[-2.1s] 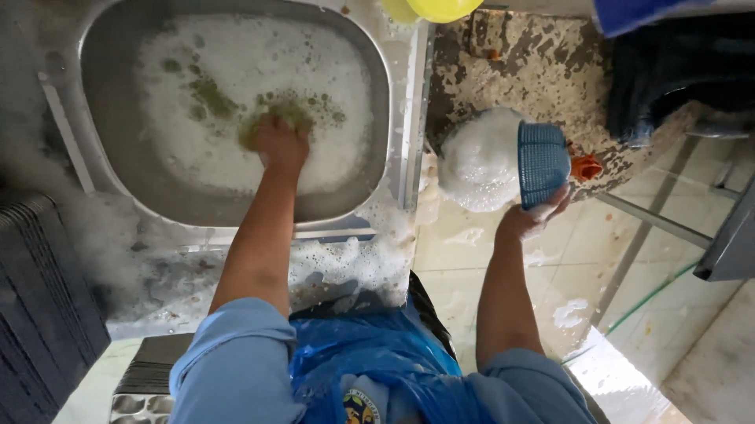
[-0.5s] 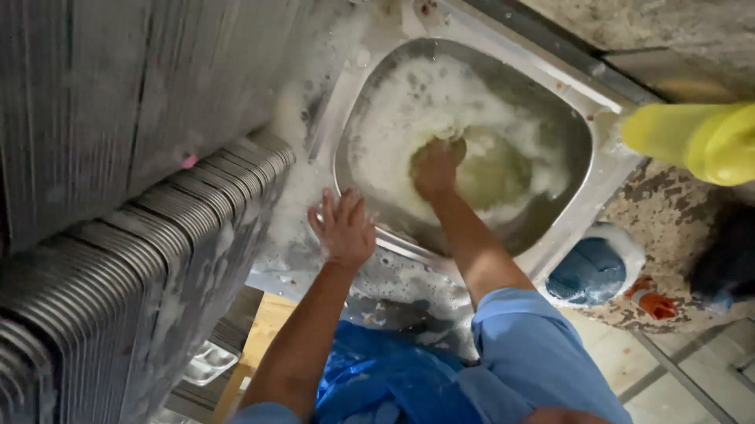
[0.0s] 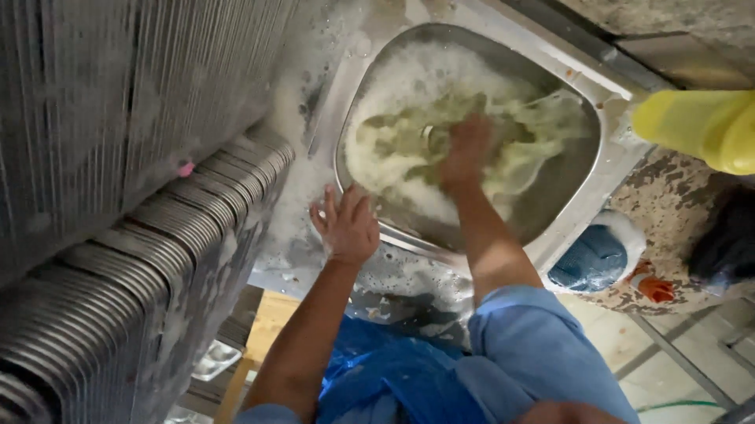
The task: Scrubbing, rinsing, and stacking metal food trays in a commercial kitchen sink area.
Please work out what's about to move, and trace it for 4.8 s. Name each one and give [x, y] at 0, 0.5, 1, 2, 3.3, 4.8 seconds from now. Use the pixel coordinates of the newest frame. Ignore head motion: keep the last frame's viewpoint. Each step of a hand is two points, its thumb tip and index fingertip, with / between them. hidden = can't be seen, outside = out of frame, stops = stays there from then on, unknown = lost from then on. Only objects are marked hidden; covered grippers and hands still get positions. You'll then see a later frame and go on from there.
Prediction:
left hand: [371, 214]/[367, 199] [375, 212]/[370, 198] [374, 214]/[368, 202] [368, 213]/[366, 202] [364, 240]/[364, 222] [456, 228]/[409, 193]
right hand: [441, 145]/[456, 147] [440, 169]/[446, 159] [426, 160]/[432, 149] [441, 119]/[442, 109] outside [665, 172]/[680, 192]

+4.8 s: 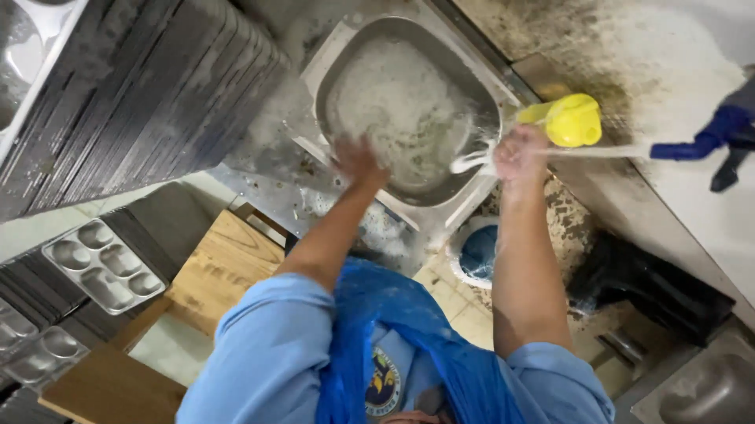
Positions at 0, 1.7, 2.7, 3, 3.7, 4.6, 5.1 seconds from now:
left hand: [393, 169]/[364, 133] [340, 204]/[302, 144] [350, 229]/[355, 206] [397, 252]/[405, 227] [441, 262]/[444, 238] [301, 170]/[279, 148] [398, 257]/[402, 232]
right hand: [518, 130]/[525, 143] [453, 131]/[446, 134] unknown

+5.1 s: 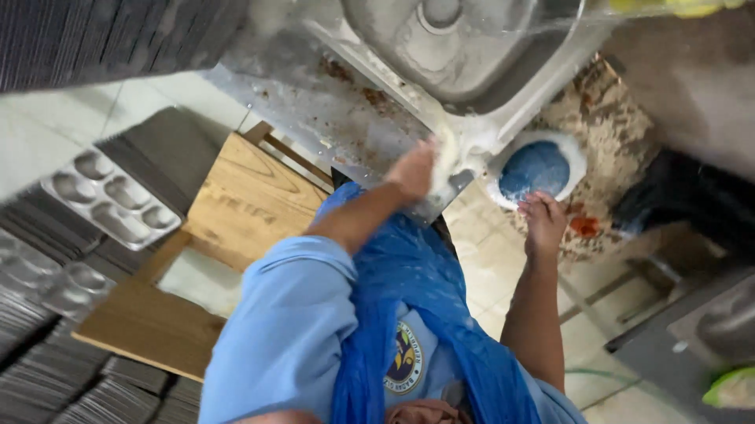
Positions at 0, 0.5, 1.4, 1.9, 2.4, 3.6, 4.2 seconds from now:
left hand: [432, 176]/[436, 148] [458, 130]/[454, 96] [476, 206]/[480, 180] [413, 150]/[405, 125] [429, 155]/[434, 144] [429, 104]/[428, 82] [324, 189]/[315, 185]
right hand: [535, 198]/[537, 192] [540, 249]/[539, 244] [542, 281]/[541, 276] [546, 261]/[545, 254] [701, 10]/[676, 5] outside outside

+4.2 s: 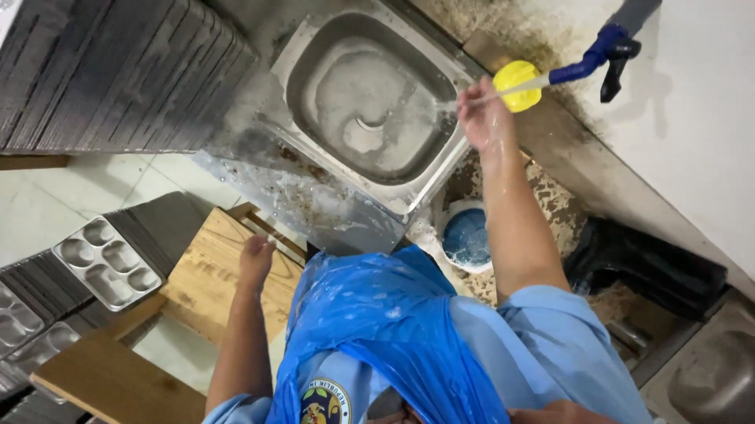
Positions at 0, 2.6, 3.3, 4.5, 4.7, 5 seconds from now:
left hand: [272, 240]/[267, 237] [446, 86]/[449, 89] [319, 144]/[319, 135] outside outside outside

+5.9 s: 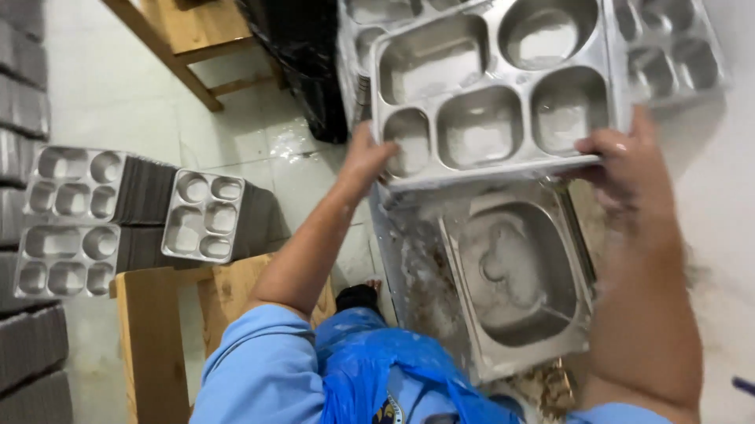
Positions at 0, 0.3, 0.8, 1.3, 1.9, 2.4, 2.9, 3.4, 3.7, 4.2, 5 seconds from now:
small bunch of steel compartment trays: [495, 88] [519, 147] [537, 296] [541, 275] [523, 273] [511, 280] [515, 283] [515, 283] [515, 283] [515, 283] hidden
small bunch of steel compartment trays: hidden [393, 105] [393, 105] [393, 105] [393, 105] [393, 105] [423, 116] [442, 118] [450, 122] [480, 197] [513, 275]
left hand: [394, 146]/[388, 126] [407, 180]/[401, 140] [447, 318]/[451, 311] [391, 293]/[380, 287] [308, 285]/[301, 285] [381, 124]/[368, 118] [395, 75]/[397, 63] [391, 82]/[386, 76] [415, 73]/[415, 37] [479, 293]/[457, 241] [516, 327]/[509, 323]
right hand: [587, 145]/[604, 120] [579, 242]/[595, 219] [617, 367]/[624, 339] [581, 290]/[566, 268] [516, 230]/[509, 222] [530, 287]/[534, 286] [565, 277]/[560, 273] [493, 221]/[485, 217] [495, 218]/[477, 209] [550, 304]/[559, 266] [567, 306]/[578, 307]

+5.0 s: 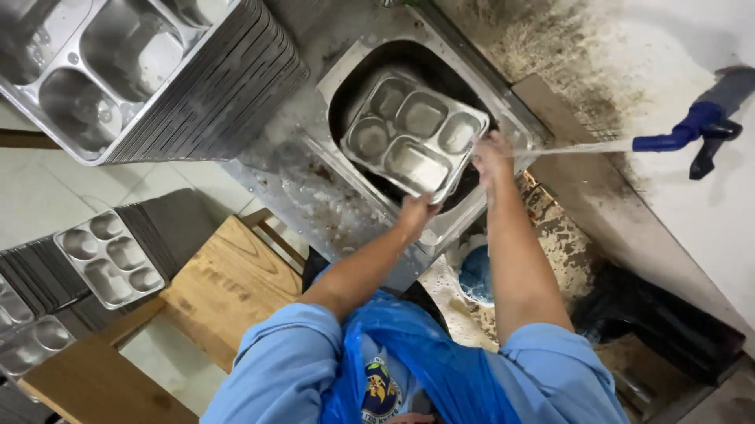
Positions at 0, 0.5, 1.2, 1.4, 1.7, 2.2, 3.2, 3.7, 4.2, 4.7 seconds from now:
steel compartment tray: [106, 57] [106, 57] [106, 57] [106, 57] [163, 19] [155, 20] [151, 10] [160, 7] [120, 18] [179, 126]
left hand: [433, 193]/[427, 192] [339, 180]/[329, 173] [374, 129]/[370, 112] [255, 131]/[251, 97] [50, 15]/outside [20, 1]/[9, 5] outside [39, 22]/[7, 10] outside [106, 251]/[85, 201]
right hand: [474, 140]/[492, 131] [452, 166]/[471, 149] [460, 163]/[470, 155] [401, 120]/[408, 105] [232, 43]/[264, 11] [230, 81]/[245, 66] [243, 117]/[256, 101] [264, 127]/[277, 112] [186, 125]/[204, 120] [295, 211]/[285, 141]

